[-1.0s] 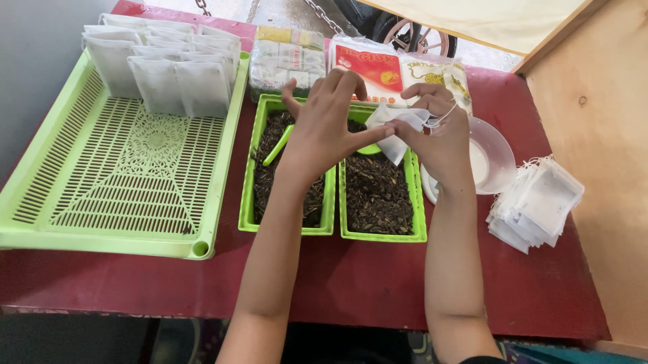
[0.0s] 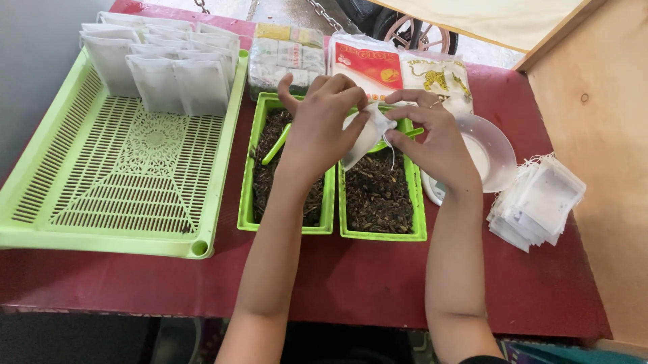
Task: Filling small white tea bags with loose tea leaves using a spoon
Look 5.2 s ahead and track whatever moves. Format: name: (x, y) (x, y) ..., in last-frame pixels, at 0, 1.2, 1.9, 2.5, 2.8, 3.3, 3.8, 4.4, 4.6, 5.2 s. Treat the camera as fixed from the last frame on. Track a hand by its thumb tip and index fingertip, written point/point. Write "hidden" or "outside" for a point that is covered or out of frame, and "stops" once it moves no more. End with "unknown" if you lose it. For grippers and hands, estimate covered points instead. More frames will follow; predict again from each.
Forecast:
small white drawstring tea bag: (369, 134) (371, 139) (371, 130) (372, 126) (368, 123) (369, 124) (370, 124) (364, 122) (364, 123) (358, 122)
green plastic spoon: (388, 142) (388, 142) (388, 142) (388, 142) (388, 142) (382, 138) (372, 143) (368, 139) (367, 137) (373, 125)
left hand: (364, 115)/(362, 112) (361, 121)/(363, 122) (392, 160)/(381, 95) (356, 162)/(347, 140) (350, 161)/(339, 137) (351, 158)/(341, 135) (351, 159)/(341, 136) (348, 158)/(336, 135) (347, 158)/(336, 136) (340, 157)/(328, 138)
right hand: (385, 139)/(381, 120) (389, 129)/(398, 124) (393, 125)/(394, 119) (406, 121)/(406, 106) (420, 135)/(423, 124) (416, 130)/(418, 125) (404, 123)/(404, 121) (398, 126)/(398, 129) (397, 132)/(398, 133) (428, 110)/(428, 111)

